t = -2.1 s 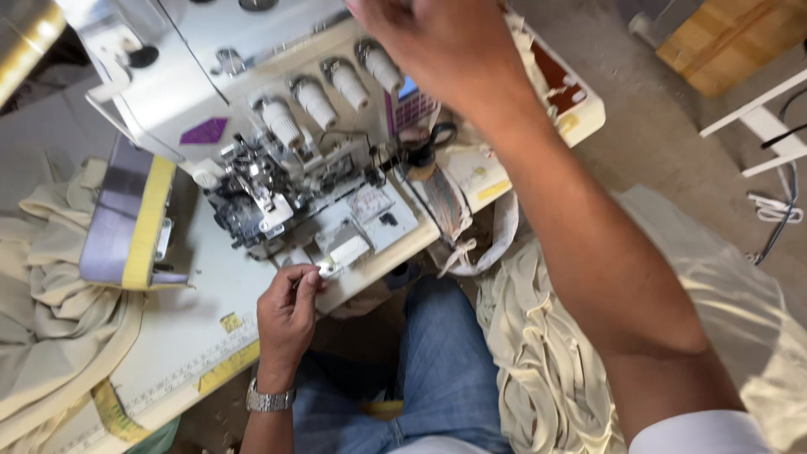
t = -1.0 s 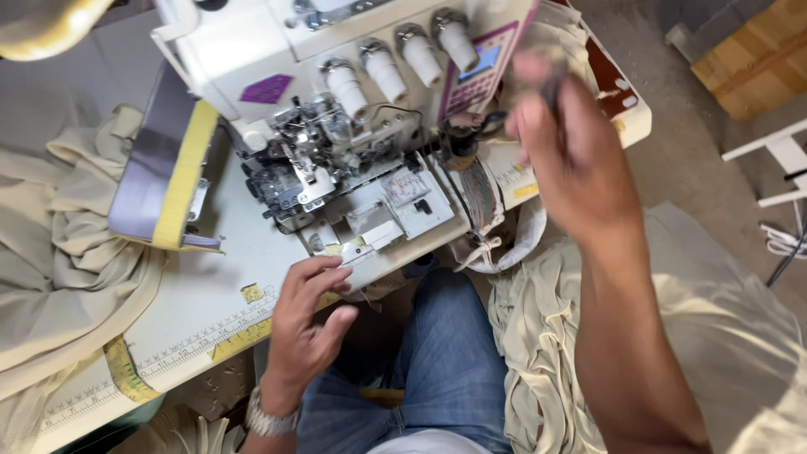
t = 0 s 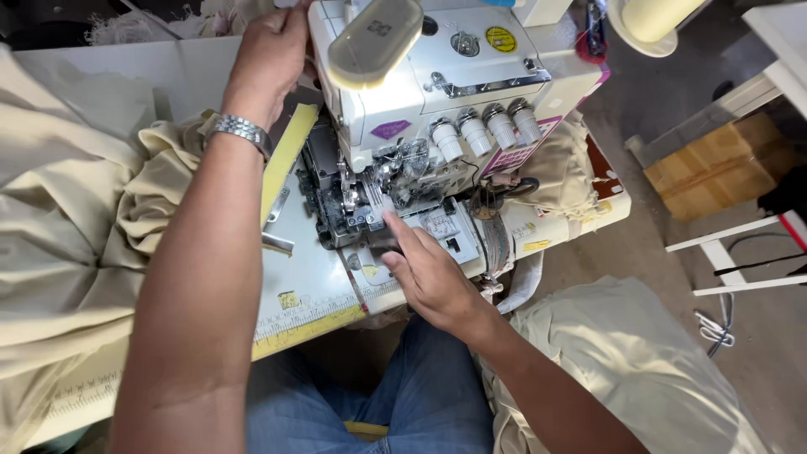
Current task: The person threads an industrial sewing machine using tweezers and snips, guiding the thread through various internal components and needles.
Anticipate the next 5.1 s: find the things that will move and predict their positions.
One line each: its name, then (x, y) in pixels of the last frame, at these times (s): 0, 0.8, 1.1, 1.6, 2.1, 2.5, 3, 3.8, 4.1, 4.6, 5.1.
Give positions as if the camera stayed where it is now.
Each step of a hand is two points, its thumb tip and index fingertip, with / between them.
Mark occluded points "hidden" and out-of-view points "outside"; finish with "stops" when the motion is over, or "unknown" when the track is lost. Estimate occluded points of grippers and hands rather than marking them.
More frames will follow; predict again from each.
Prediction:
metal tweezers: hidden (421, 255) (444, 253) (403, 232) (433, 242) (444, 247) (461, 252) (460, 245) (470, 249) stops
thin white sewing thread: hidden hidden hidden hidden hidden hidden hidden (333, 182) (328, 182) (367, 179) (310, 168)
chrome swing-out presser attachment: (348, 189) hidden hidden (267, 129) stops
left hand: (307, 15)/(322, 45) (345, 181)/(347, 152) (330, 181)/(334, 136) (343, 174)/(347, 169) (377, 178)/(374, 166) (375, 176)/(371, 181) (352, 194)/(354, 198) (312, 188)/(315, 184) (312, 173)/(307, 171) (367, 183)/(363, 180) (278, 168)/(269, 157)
right hand: (386, 247)/(382, 210) (430, 266)/(421, 240) (453, 270)/(445, 241) (411, 244)/(401, 225) (442, 256)/(433, 230) (449, 259)/(440, 234) (467, 260)/(460, 235) (457, 250)/(449, 226) (470, 254)/(464, 230) (473, 259)/(466, 236) (472, 261)/(469, 236)

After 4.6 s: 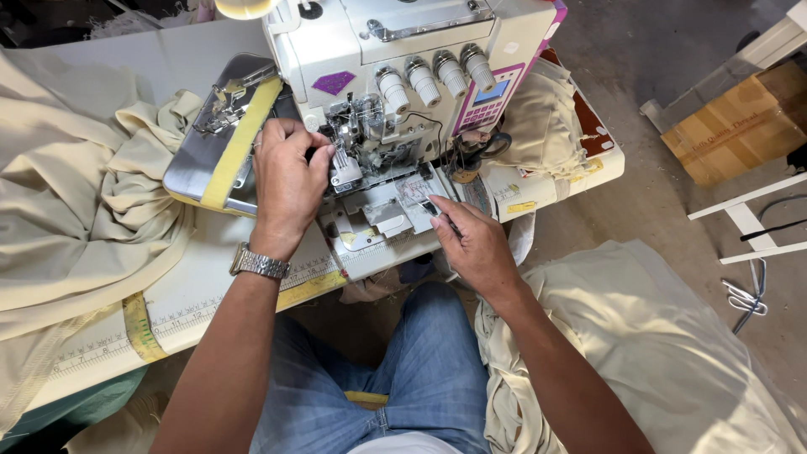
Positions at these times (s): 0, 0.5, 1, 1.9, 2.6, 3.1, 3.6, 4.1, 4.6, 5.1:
metal tweezers: (435, 211) (437, 213) (439, 212) (446, 210) (450, 211) (410, 179) (390, 170) (399, 179) (399, 198) (402, 189)
thin white sewing thread: (330, 148) (272, 139) (332, 140) (276, 132) (322, 144) (311, 142) (329, 143) (321, 138) stops
left hand: (331, 151)/(327, 149) (238, 140)/(230, 130) (327, 158)/(327, 143) (246, 131)/(240, 129) (318, 150)/(304, 155) (294, 148)/(279, 152) (326, 147)/(319, 147) (311, 136)/(304, 132) (310, 137)/(298, 136) (310, 138)/(301, 128)
right hand: (436, 217)/(428, 195) (436, 220)/(434, 196) (438, 218)/(432, 196) (445, 218)/(443, 195) (452, 220)/(451, 197) (411, 195)/(417, 169) (401, 188)/(391, 179) (404, 191)/(406, 172) (412, 204)/(408, 194) (384, 199)/(380, 197)

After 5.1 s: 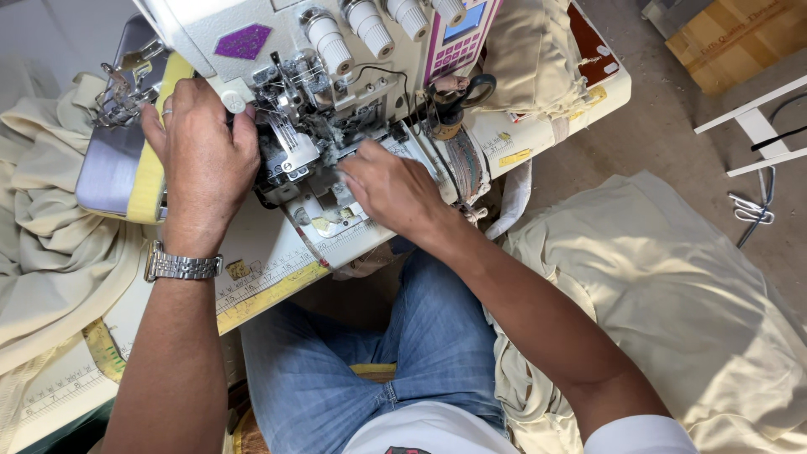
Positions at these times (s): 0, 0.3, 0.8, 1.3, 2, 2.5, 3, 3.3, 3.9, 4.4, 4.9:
metal tweezers: (368, 159) (369, 153) (371, 167) (360, 166) (344, 166) (316, 169) (322, 148) (334, 153) (358, 163) (337, 175) (334, 155)
left hand: (243, 112)/(230, 101) (243, 112)/(230, 104) (243, 112)/(228, 108) (243, 112)/(228, 109) (246, 110)/(229, 111) (243, 108)/(228, 107) (245, 106)/(235, 104) (241, 103)/(248, 105) (239, 105)/(241, 109) (241, 105)/(223, 112) (242, 107)/(233, 106)
right hand: (350, 173)/(345, 170) (369, 161)/(370, 142) (378, 169)/(376, 159) (326, 182)/(330, 180) (352, 172)/(352, 166) (330, 183)/(332, 175) (332, 168)/(333, 176) (339, 168)/(342, 183) (366, 164)/(373, 162) (332, 178)/(343, 185) (332, 166)/(337, 179)

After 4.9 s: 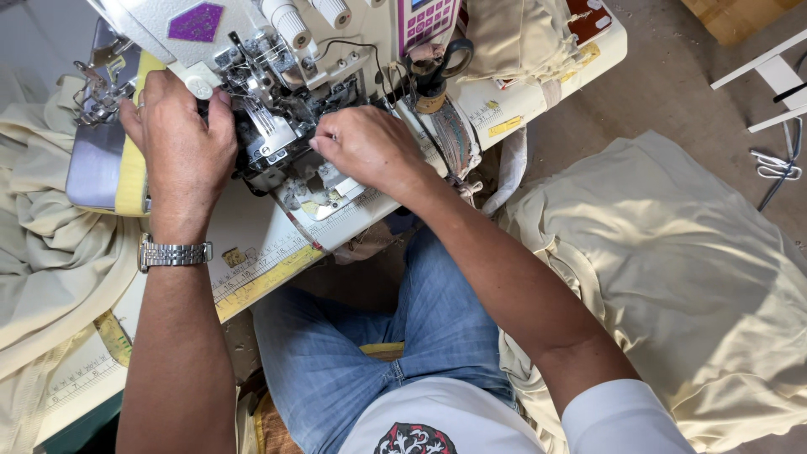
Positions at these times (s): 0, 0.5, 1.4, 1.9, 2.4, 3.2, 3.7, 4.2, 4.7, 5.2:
metal tweezers: (315, 135) (301, 150) (352, 153) (432, 182) (408, 219) (467, 278) outside hidden hidden hidden
blue and red thread snips: hidden hidden hidden hidden hidden hidden outside (556, 14) (420, 260) (432, 244)
thin white sewing thread: (235, 95) (231, 97) (237, 95) (224, 109) (358, 244) (417, 261) (375, 277) (378, 255) (380, 233) (385, 228)
left hand: (218, 93)/(209, 92) (216, 95)/(212, 93) (220, 96)/(208, 98) (196, 118)/(192, 129) (323, 264)/(328, 261) (385, 235)/(391, 230) (385, 228)/(376, 229) (375, 224)/(364, 230) (370, 226)/(367, 226) (375, 229)/(374, 226)
right hand: (314, 147)/(321, 159) (306, 165)/(313, 165) (352, 162)/(357, 155) (412, 193)/(414, 190) (399, 232)/(396, 237) (438, 283)/(444, 290) outside outside (417, 278)/(412, 244) (427, 256)/(425, 224)

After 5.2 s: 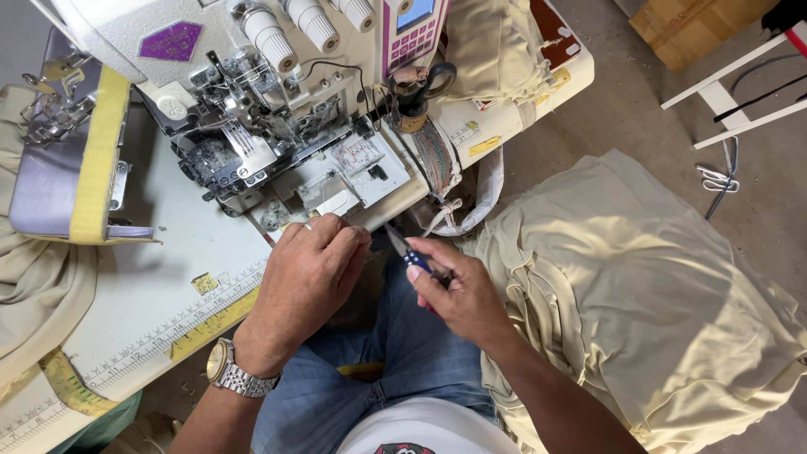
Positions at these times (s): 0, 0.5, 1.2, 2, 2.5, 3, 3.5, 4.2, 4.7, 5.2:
metal tweezers: hidden hidden hidden (365, 241) (357, 242) (467, 142) (344, 134) (333, 138) (325, 136) (333, 138)
blue and red thread snips: (417, 261) outside hidden hidden hidden hidden hidden hidden hidden hidden
thin white sewing thread: (371, 246) (367, 256) (360, 272) (351, 232) (339, 232) (420, 149) hidden hidden hidden hidden
left hand: (360, 247)/(359, 245) (359, 245)/(359, 247) (349, 259)/(348, 257) (333, 237)/(341, 238) (336, 234)/(342, 234) (263, 254)/(255, 232) (293, 224)/(288, 205) (288, 217)/(287, 210) stops
right hand: (412, 273)/(409, 241) outside (525, 57)/(494, 70) (381, 259)/(371, 233) (375, 249)/(361, 237) (477, 157)/(467, 139) (377, 136)/(359, 134) (361, 137)/(341, 129) (353, 139)/(333, 129) (362, 143)/(346, 134)

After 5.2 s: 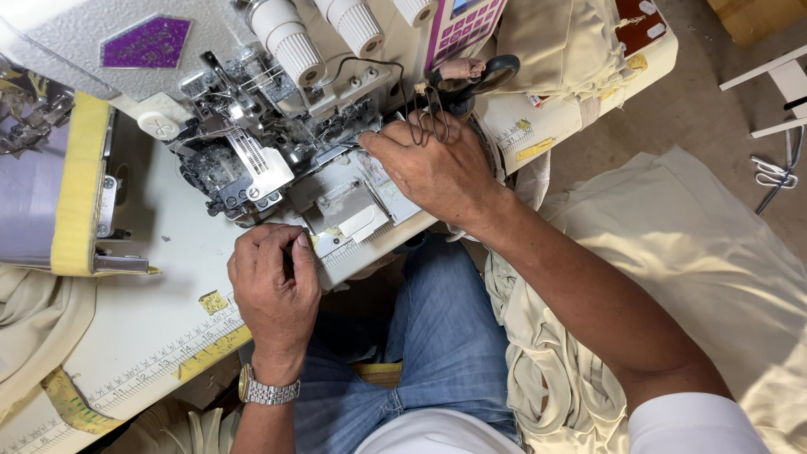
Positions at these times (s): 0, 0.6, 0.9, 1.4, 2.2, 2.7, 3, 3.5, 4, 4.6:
metal tweezers: (349, 144) (343, 145) (343, 145) (333, 150) (338, 151) (333, 151) (337, 150) (335, 150) (335, 150) (326, 154)
right hand: (384, 150)/(365, 140) (375, 148)/(357, 135) (372, 150)/(353, 138) (360, 159)/(347, 145) (367, 156)/(354, 149) (363, 157)/(348, 148) (366, 157)/(351, 148) (363, 157)/(348, 149) (360, 156)/(348, 148) (354, 162)/(342, 155)

